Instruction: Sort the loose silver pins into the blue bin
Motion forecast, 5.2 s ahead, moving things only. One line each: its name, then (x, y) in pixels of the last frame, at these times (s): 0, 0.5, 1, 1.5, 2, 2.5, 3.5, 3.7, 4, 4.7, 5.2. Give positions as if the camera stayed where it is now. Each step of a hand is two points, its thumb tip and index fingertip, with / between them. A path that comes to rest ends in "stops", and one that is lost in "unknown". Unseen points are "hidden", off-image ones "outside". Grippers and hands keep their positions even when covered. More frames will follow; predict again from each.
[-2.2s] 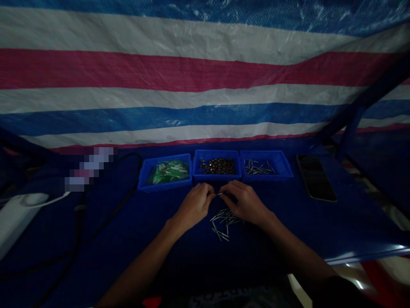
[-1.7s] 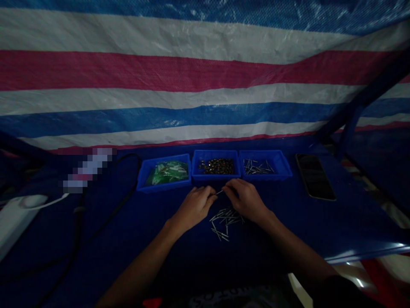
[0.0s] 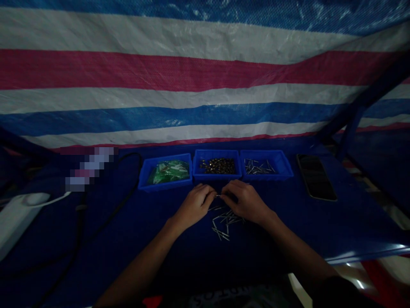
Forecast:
silver pin: (218, 195) (219, 195) (235, 176) hidden hidden hidden hidden hidden hidden hidden hidden
silver pin: hidden hidden (216, 206) (215, 203) (217, 197) (218, 194) (225, 181) (243, 166) hidden hidden hidden
silver pin: hidden hidden (222, 208) (222, 208) (222, 208) (222, 208) (222, 208) (222, 208) (222, 208) (219, 195) (218, 193)
left hand: (216, 193)/(216, 200) (216, 192)/(215, 200) (214, 209)/(212, 206) (211, 205)/(211, 206) (215, 197)/(215, 198) (215, 195)/(214, 197) (220, 213)/(216, 207) (218, 211)/(216, 209) (218, 208)/(216, 208) (215, 195)/(215, 197) (214, 193)/(215, 197)
right hand: (223, 196)/(223, 196) (224, 192)/(226, 194) (241, 176)/(241, 178) (263, 162)/(269, 161) (222, 197)/(220, 197) (225, 192)/(223, 194) (234, 182)/(233, 181) (251, 171)/(251, 170) (264, 164)/(266, 162) (224, 197)/(223, 196) (224, 193)/(223, 194)

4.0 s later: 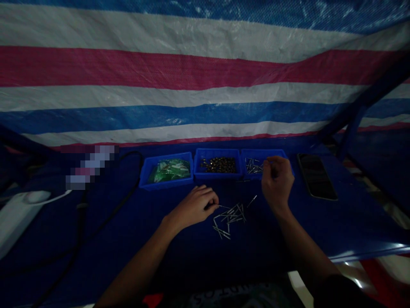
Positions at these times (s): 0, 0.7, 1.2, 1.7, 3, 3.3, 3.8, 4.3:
silver pin: (223, 206) (220, 193) (219, 192) (221, 190) hidden hidden hidden hidden
silver pin: hidden hidden hidden hidden (242, 180) (241, 182) (228, 190) (222, 196)
left hand: (218, 207)/(217, 207) (216, 194)/(216, 196) (215, 192)/(216, 196) (216, 194)/(216, 196) (217, 198)/(217, 198) (217, 198)/(217, 199) (218, 200)/(218, 200) (221, 201)/(219, 203)
right hand: (266, 163)/(267, 161) (225, 196)/(224, 195) (225, 192)/(224, 193) (226, 190)/(226, 190) (245, 179)/(246, 180) (243, 185)/(240, 183) (232, 191)/(229, 192) (226, 196)/(224, 195)

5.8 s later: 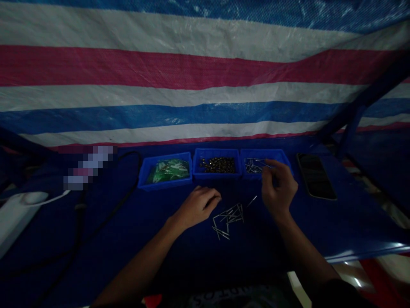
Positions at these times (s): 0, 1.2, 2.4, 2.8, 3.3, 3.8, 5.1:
silver pin: hidden (216, 200) (221, 188) hidden hidden hidden hidden
silver pin: hidden hidden hidden (223, 211) (219, 197) stops
left hand: (220, 201)/(221, 202) (211, 200)/(209, 200) (215, 198)/(216, 199) (220, 210)/(221, 208) (215, 198)/(215, 200) (213, 193)/(214, 199) (219, 197)/(219, 198)
right hand: (266, 170)/(266, 162) (223, 202)/(221, 199) (230, 187)/(229, 188) (273, 163)/(279, 160) (226, 200)/(225, 196) (227, 193)/(230, 198) (229, 195)/(227, 195)

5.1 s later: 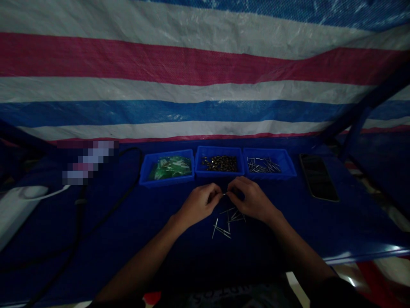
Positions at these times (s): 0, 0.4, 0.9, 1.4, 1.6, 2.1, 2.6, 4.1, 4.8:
silver pin: (224, 194) (223, 190) (224, 189) (244, 167) hidden hidden hidden hidden hidden
silver pin: (226, 211) (226, 211) (226, 211) (226, 211) (226, 211) (222, 195) (219, 191) hidden hidden
silver pin: (215, 228) (215, 228) (215, 228) (215, 228) (215, 228) (215, 228) (215, 228) (220, 211) (220, 195)
left hand: (221, 195)/(221, 197) (218, 188)/(219, 195) (219, 189)/(219, 195) (225, 205)/(223, 201) (225, 213)/(223, 208) (216, 194)/(217, 197) (212, 185)/(212, 190) (219, 203)/(221, 205) (216, 193)/(217, 197)
right hand: (231, 194)/(229, 194) (232, 192)/(230, 192) (232, 189)/(232, 193) (252, 174)/(252, 171) (263, 167)/(266, 158) (230, 193)/(227, 192) (228, 196)/(226, 195) (248, 175)/(253, 163) (226, 200)/(224, 197)

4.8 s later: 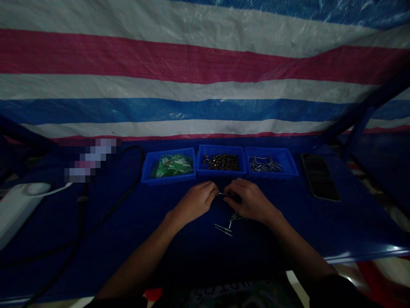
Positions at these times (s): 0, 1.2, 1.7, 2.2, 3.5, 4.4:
silver pin: (224, 228) (225, 226) (225, 202) (222, 191) (223, 191) (247, 167)
left hand: (217, 191)/(218, 195) (223, 225)/(223, 215) (220, 201)/(219, 203) (217, 190)/(218, 194) (218, 190)/(217, 193) (223, 194)/(223, 193)
right hand: (227, 198)/(226, 196) (266, 164)/(275, 155) (228, 195)/(227, 189) (229, 194)/(230, 197) (230, 194)/(230, 193) (253, 173)/(254, 170)

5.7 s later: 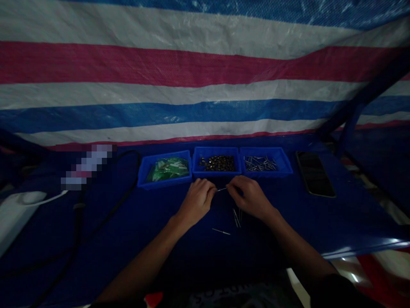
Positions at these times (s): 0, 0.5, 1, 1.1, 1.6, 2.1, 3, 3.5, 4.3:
silver pin: (221, 232) (223, 232) (222, 213) (222, 206) (219, 197) (227, 199) (221, 193) (242, 165) hidden
left hand: (215, 189)/(215, 194) (221, 235)/(219, 216) (219, 213)/(217, 215) (218, 206)/(217, 208) (216, 197)/(217, 200) (218, 201)/(218, 203) (219, 198)/(218, 201) (222, 201)/(224, 202) (230, 218)/(232, 217)
right hand: (228, 187)/(231, 194) (270, 160)/(277, 152) (235, 181)/(234, 174) (227, 192)/(226, 185) (225, 195)/(223, 196) (231, 192)/(231, 196) (226, 188)/(227, 193) (249, 171)/(250, 167) (237, 179)/(237, 165)

